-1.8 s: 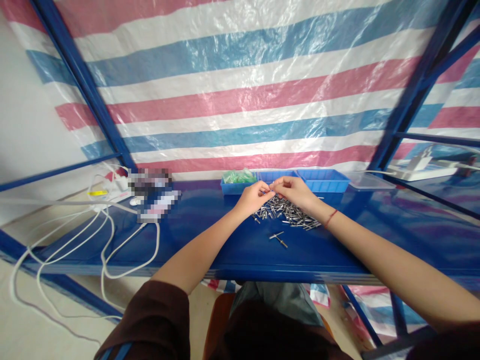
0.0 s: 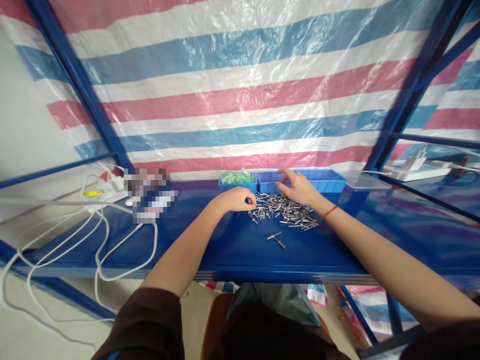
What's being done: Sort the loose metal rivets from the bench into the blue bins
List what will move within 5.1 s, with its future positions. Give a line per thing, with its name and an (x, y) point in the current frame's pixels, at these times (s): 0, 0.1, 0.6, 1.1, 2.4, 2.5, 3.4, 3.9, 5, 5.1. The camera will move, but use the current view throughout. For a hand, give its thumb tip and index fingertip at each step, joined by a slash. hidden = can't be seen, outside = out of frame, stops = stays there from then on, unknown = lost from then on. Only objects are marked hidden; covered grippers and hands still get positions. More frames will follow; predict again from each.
small metal rivet: hidden (256, 207) (266, 188) (269, 188) (278, 173) hidden hidden hidden hidden hidden
small metal rivet: hidden hidden hidden hidden hidden hidden (263, 196) (271, 187) stops
left hand: (253, 207)/(256, 210) (255, 209)/(255, 211) (264, 188)/(264, 191) (271, 190)/(271, 194) (256, 190)/(261, 192) (255, 193)/(261, 194) (261, 196)/(262, 199) (273, 191)/(274, 193) (269, 189)/(266, 188) (270, 190)/(267, 189)
right hand: (277, 183)/(275, 174) (276, 184)/(274, 174) (267, 186)/(268, 191) (267, 183)/(269, 188) (279, 172)/(283, 176) (279, 173)/(283, 176) (274, 189)/(275, 194) (270, 184)/(269, 189) (272, 186)/(272, 183) (271, 184)/(272, 184)

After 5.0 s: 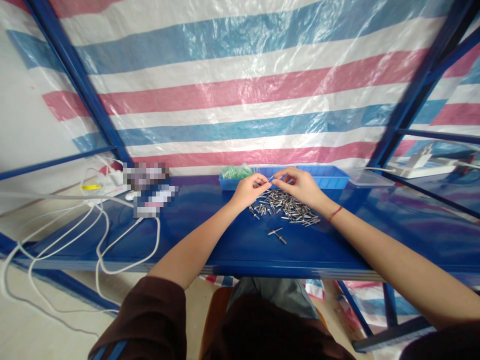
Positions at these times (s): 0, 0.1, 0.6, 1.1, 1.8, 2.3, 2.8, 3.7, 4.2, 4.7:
small metal rivet: (271, 182) (271, 182) (270, 185) (285, 166) hidden hidden hidden hidden hidden hidden
small metal rivet: hidden hidden hidden hidden hidden hidden (262, 199) (272, 186) (271, 184) (272, 177)
left hand: (270, 185)/(267, 184) (271, 186)/(268, 184) (271, 187)/(268, 186) (257, 190)/(260, 186) (248, 206)/(252, 208) (258, 202)/(259, 205) (260, 196)/(261, 199) (271, 180)/(273, 182) (277, 186)/(277, 187) (270, 180)/(269, 179)
right hand: (273, 181)/(273, 179) (273, 180)/(274, 179) (272, 185)/(275, 186) (284, 168)/(285, 171) (286, 176)/(284, 181) (278, 194)/(278, 196) (270, 195)/(274, 197) (274, 180)/(272, 184) (273, 183)/(270, 183) (276, 180)/(270, 180)

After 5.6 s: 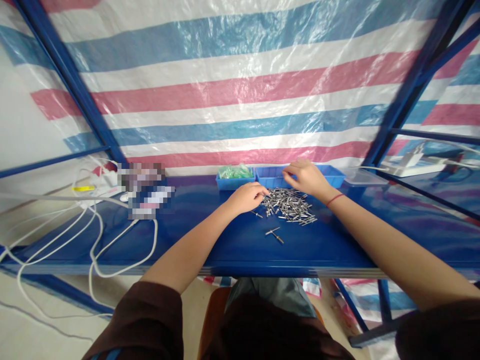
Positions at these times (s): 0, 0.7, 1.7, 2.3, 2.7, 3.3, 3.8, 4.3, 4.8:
small metal rivet: hidden hidden (271, 191) (270, 183) (270, 186) (273, 182) (281, 165) hidden hidden
left hand: (261, 195)/(269, 196) (272, 205)/(271, 204) (269, 194)/(268, 197) (270, 184)/(270, 185) (274, 189)/(270, 189) (272, 185)/(271, 184) (259, 186)/(264, 185) (270, 198)/(270, 199) (271, 200)/(270, 200)
right hand: (284, 174)/(284, 176) (280, 182)/(277, 186) (278, 184)/(276, 189) (271, 180)/(272, 185) (272, 184)/(271, 186) (278, 183)/(273, 183) (281, 165)/(281, 168) (289, 171)/(288, 177) (281, 177)/(281, 184)

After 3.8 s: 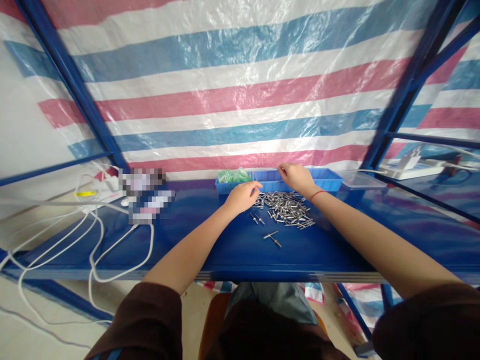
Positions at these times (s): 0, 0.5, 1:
left hand: (257, 190)/(263, 189) (269, 202)/(269, 203) (270, 205)/(269, 204)
right hand: (279, 169)/(280, 172) (287, 175)/(286, 181) (279, 182)/(280, 188)

